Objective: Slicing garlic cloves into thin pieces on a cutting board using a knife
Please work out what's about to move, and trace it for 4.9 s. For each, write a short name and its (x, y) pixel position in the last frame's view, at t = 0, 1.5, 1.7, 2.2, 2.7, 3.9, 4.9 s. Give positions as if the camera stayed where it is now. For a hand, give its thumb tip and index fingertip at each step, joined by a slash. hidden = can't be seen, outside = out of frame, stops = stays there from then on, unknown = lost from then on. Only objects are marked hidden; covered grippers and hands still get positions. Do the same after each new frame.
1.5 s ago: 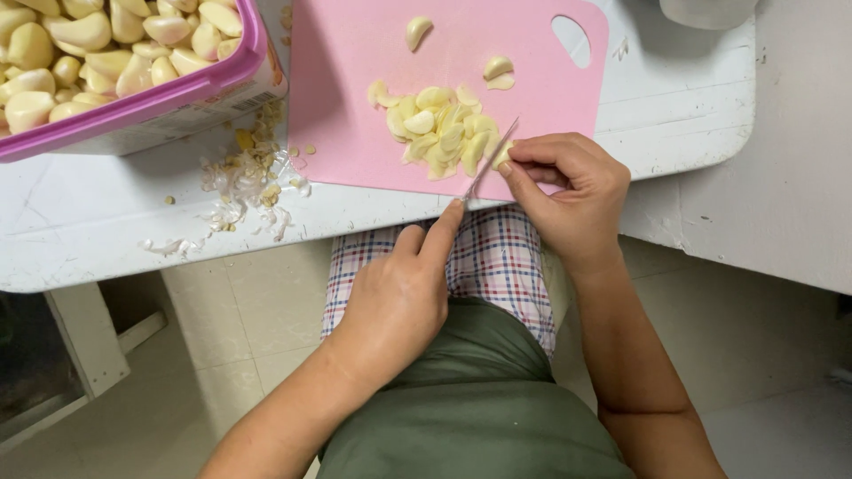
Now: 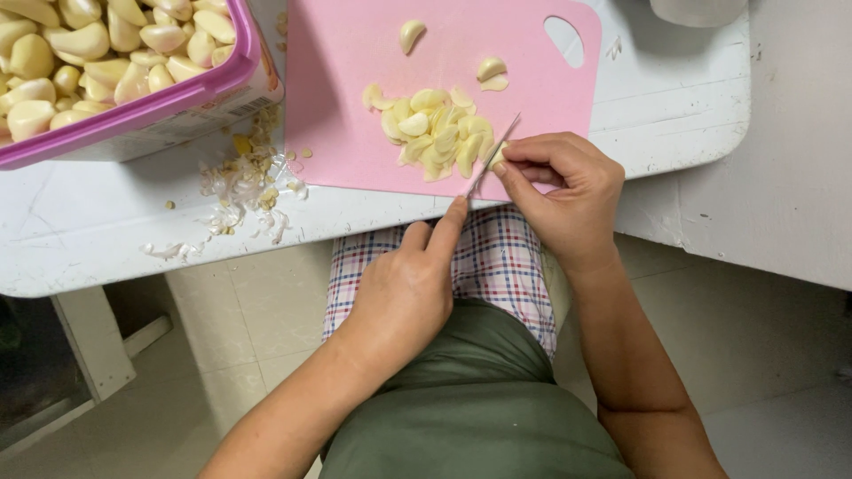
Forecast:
left hand: (431, 262)/(462, 198) (435, 262)/(465, 195) (436, 257)/(464, 192) (427, 273)/(459, 208) (425, 277)/(455, 213) (431, 258)/(461, 195) (419, 274)/(448, 213)

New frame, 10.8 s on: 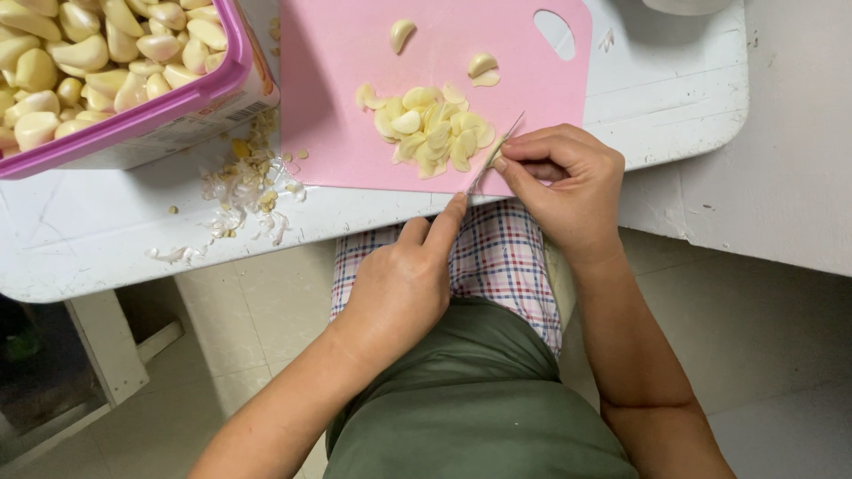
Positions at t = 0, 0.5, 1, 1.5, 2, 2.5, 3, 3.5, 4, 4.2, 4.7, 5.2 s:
left hand: (430, 256)/(459, 195) (424, 254)/(451, 197) (422, 267)/(453, 212) (421, 267)/(452, 209) (426, 255)/(454, 200) (434, 236)/(464, 182) (420, 251)/(445, 200) (417, 267)/(447, 208) (420, 262)/(450, 207) (423, 258)/(454, 202) stops

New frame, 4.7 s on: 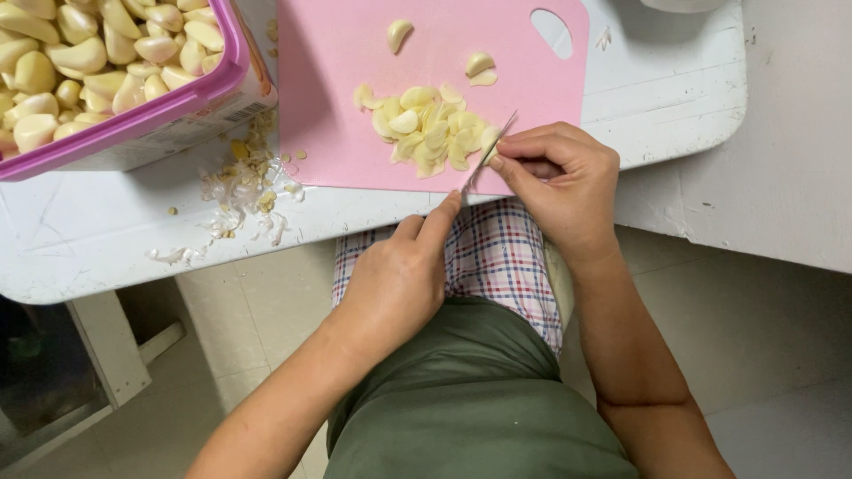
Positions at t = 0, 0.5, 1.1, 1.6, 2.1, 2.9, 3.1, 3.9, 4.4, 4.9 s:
small paring knife: (483, 160) (485, 162) (477, 174) (485, 163) (493, 150) (477, 169) (476, 173) (475, 173) (483, 162) (495, 145)
left hand: (427, 249)/(456, 193) (427, 255)/(455, 199) (420, 266)/(450, 208) (428, 257)/(457, 198) (435, 244)/(465, 186) (420, 260)/(448, 206) (417, 264)/(446, 209) (419, 260)/(447, 209) (428, 256)/(455, 199) (438, 239)/(467, 181)

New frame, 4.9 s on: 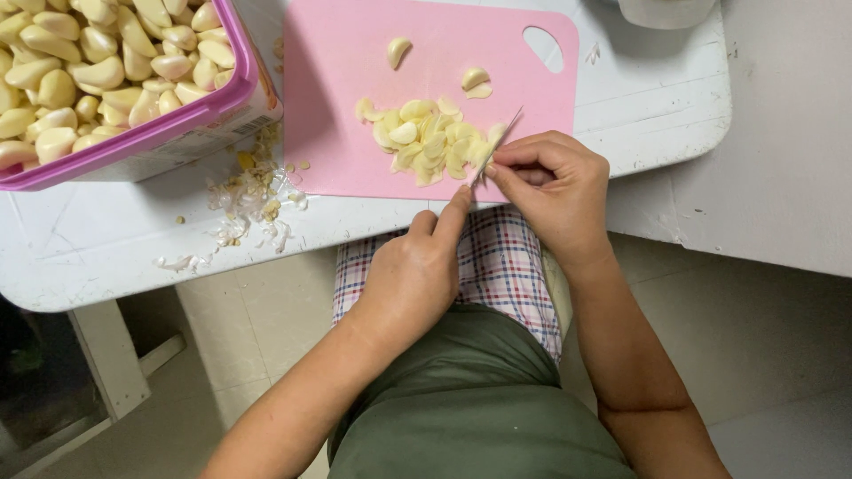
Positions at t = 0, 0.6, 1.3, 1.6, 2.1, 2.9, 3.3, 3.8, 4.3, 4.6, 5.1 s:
small paring knife: (490, 154) (464, 174) (451, 203) (461, 200) (453, 203) (448, 203) (420, 194) (311, 173) (319, 184) (323, 178) (324, 165)
peeled garlic clove: (489, 162) (485, 165) (495, 160) (496, 155) (519, 130) outside hidden hidden hidden hidden hidden
peeled garlic clove: (474, 79) (474, 79) (474, 79) (474, 79) (474, 79) (474, 79) (462, 78) (343, 116) stops
left hand: (437, 245)/(464, 189) (414, 246)/(434, 206) (399, 252)/(427, 226) (414, 248)/(440, 222) (401, 254)/(427, 227) (403, 261)/(427, 228) (386, 260)/(403, 219) (320, 264)/(306, 207) (322, 271)/(311, 215) (330, 278)/(315, 213) (333, 260)/(317, 193)
right hand: (488, 168)/(498, 152) (487, 170)/(497, 154) (502, 170)/(509, 140) (497, 170)/(500, 140) (512, 140)/(512, 122) outside (469, 74)/(456, 62) (334, 114)/(331, 106) (339, 119)/(339, 117) (340, 119)/(340, 119) (332, 122)/(332, 118)

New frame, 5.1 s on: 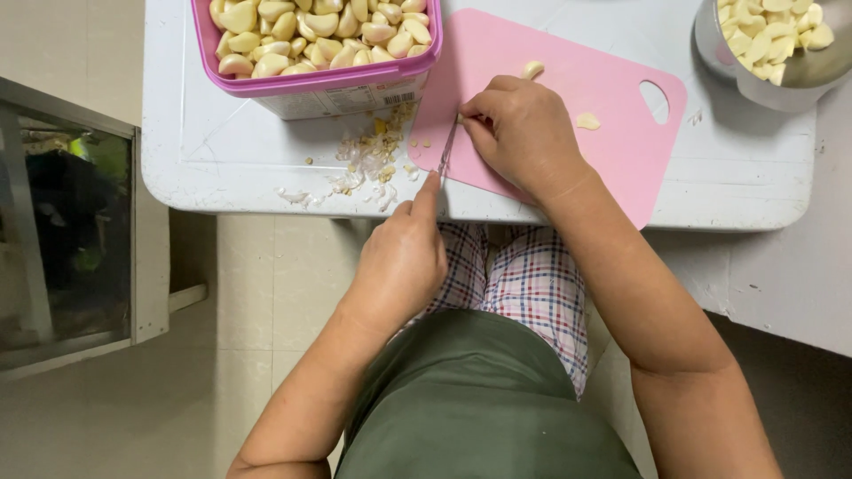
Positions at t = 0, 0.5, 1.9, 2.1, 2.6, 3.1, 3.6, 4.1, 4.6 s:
small paring knife: (447, 150) (415, 190) (567, 198) (567, 204) (567, 203) (564, 203) (566, 199) (569, 193) (574, 186)
peeled garlic clove: (463, 117) (528, 130) (584, 186) stops
left hand: (428, 234)/(431, 172) (385, 242)/(401, 203) (505, 264)/(539, 221) (504, 274)/(542, 227) (501, 274)/(541, 226) (497, 275)/(541, 228) (498, 272)/(542, 223) (501, 263)/(543, 217) (505, 255)/(544, 206)
right hand: (463, 117)/(463, 114) (540, 129)/(529, 115) (587, 187)/(594, 186) stops

